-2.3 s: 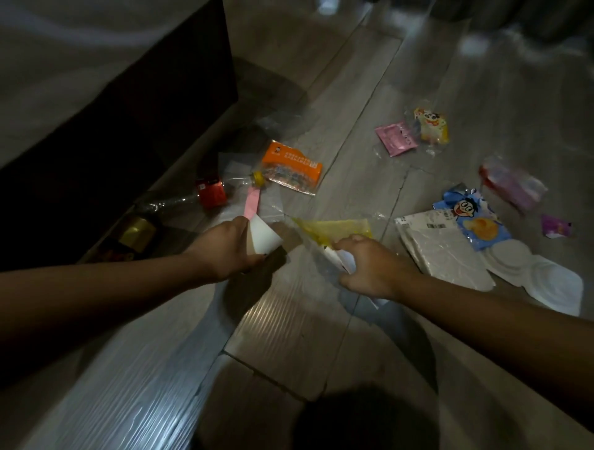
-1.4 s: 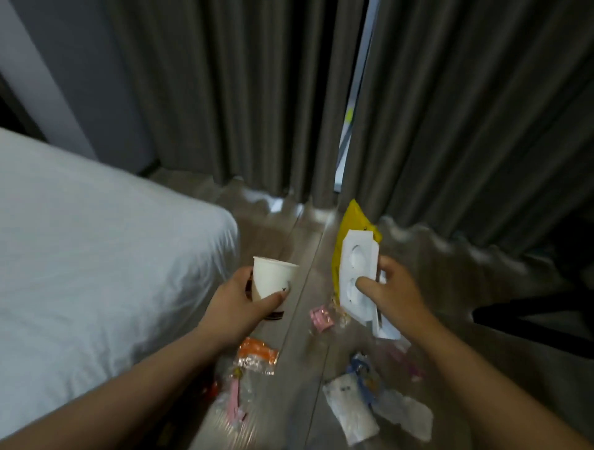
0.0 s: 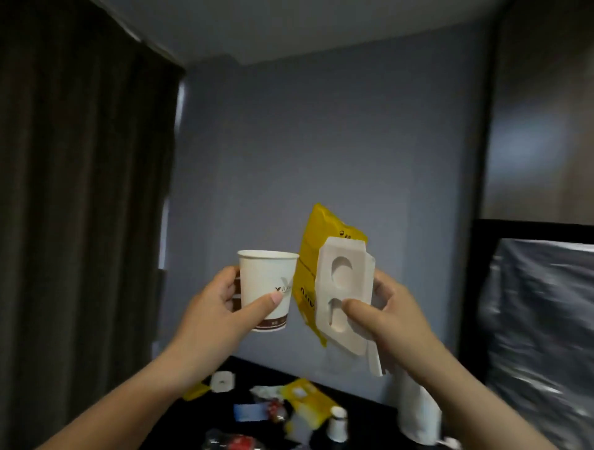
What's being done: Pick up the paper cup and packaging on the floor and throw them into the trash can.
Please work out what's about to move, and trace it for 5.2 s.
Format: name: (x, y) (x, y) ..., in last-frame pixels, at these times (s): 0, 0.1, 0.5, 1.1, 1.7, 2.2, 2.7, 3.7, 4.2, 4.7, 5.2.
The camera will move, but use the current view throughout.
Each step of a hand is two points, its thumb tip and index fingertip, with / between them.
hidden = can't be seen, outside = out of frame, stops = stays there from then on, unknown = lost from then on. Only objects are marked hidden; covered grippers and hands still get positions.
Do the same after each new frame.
white paper cup: (266, 289) (321, 290) outside outside outside outside outside outside outside outside outside
yellow wrapper with white tray packaging: (336, 283) (404, 290) outside hidden hidden hidden hidden hidden hidden hidden hidden
left hand: (281, 298)/(265, 268) (341, 301)/(326, 273) outside unknown
right hand: (344, 308)/(337, 277) (423, 317)/(407, 280) outside unknown

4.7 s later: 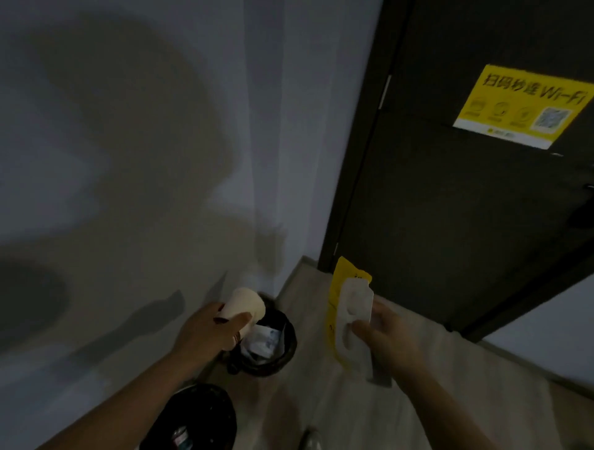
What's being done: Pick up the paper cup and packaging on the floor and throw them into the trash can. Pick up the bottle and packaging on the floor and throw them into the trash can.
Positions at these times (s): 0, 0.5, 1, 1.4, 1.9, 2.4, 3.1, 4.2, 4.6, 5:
white paper cup: (241, 311) (254, 330) (254, 344) (266, 328) (266, 328) (266, 328) (266, 328) hidden hidden hidden
yellow wrapper with white tray packaging: (351, 317) (342, 297) (324, 314) (287, 312) (252, 316) (252, 333) (256, 322) hidden hidden hidden
left hand: (248, 312)/(232, 315) (272, 306)/(255, 310) (269, 318)/(251, 315) (253, 339)/(250, 340) (228, 351)/(226, 351) (225, 358)/(222, 358) (239, 348)/(238, 347) unknown
right hand: (352, 322)/(354, 300) (344, 307)/(340, 296) (324, 324)/(321, 316) (288, 321)/(288, 314) (253, 328)/(256, 317) (257, 337)/(259, 321) (277, 331)/(272, 321) unknown

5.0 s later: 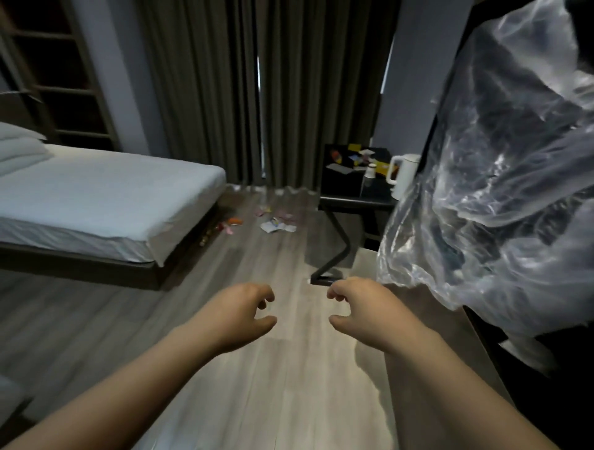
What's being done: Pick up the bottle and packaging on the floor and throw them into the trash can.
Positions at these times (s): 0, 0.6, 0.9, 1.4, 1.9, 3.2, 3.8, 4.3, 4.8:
left hand: (280, 315)/(278, 294) (229, 221)/(229, 212) (219, 200)/(220, 195) (233, 173)/(232, 171) (225, 165)/(225, 164) (219, 151)/(217, 152) (216, 155)/(215, 157) (225, 178)/(224, 180) (229, 213)/(227, 213)
right hand: (330, 309)/(324, 287) (262, 218)/(259, 210) (248, 201)/(247, 195) (260, 172)/(258, 169) (248, 163)/(247, 161) (238, 150)/(237, 151) (229, 153)/(230, 155) (235, 175)/(236, 175) (238, 211)/(238, 210)

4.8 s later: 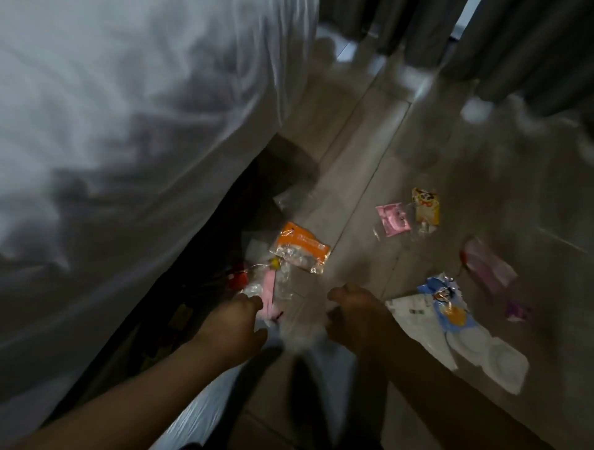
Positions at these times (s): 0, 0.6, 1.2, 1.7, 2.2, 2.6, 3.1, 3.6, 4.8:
bunch of orange, pink and clear plastic wrappers: (287, 265) (287, 265) (287, 265) (287, 262) (296, 256) (293, 264) (294, 262) (302, 264) (310, 278)
left hand: (269, 326)/(264, 303) (254, 291)/(250, 270) (233, 298)/(219, 275) (230, 296)/(207, 277) (230, 297)/(208, 277) (230, 296)/(206, 277) (230, 293)/(205, 273) stops
right hand: (322, 322)/(323, 292) (292, 309)/(293, 288) (279, 308)/(284, 280) (259, 305)/(277, 250) (274, 285)/(294, 243) (264, 329)/(262, 306) (277, 281)/(272, 272) (278, 286)/(275, 254) (272, 273)/(273, 265)

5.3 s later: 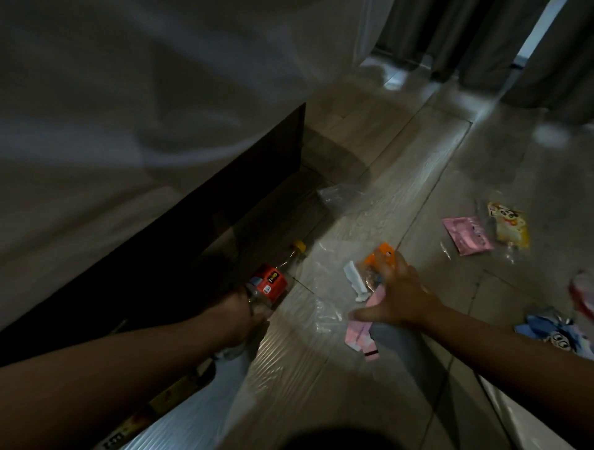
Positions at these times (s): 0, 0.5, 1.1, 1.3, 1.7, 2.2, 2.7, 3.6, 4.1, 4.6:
clear plastic bottle with red label and yellow cap: (260, 293) (260, 295) (261, 293) (262, 290) (265, 286) (266, 284) (276, 279) (286, 290) (312, 250) outside
bunch of orange, pink and clear plastic wrappers: (367, 289) (366, 287) (365, 285) (364, 285) (366, 281) (359, 276) (379, 269) (399, 295) (416, 256) outside
left hand: (270, 311)/(249, 289) (264, 312)/(245, 288) (265, 309)/(245, 285) (267, 306)/(245, 281) (270, 301)/(246, 276) (273, 299)/(251, 275) (283, 296)/(266, 281) (296, 305)/(279, 299) (323, 263)/(299, 252) outside
right hand: (351, 319)/(374, 249) (339, 332)/(343, 268) (343, 313)/(347, 276) (343, 310)/(346, 279) (353, 302)/(346, 277) (356, 271)/(352, 273) (383, 262)/(379, 269) (401, 301)/(418, 292) (423, 249)/(428, 251) outside

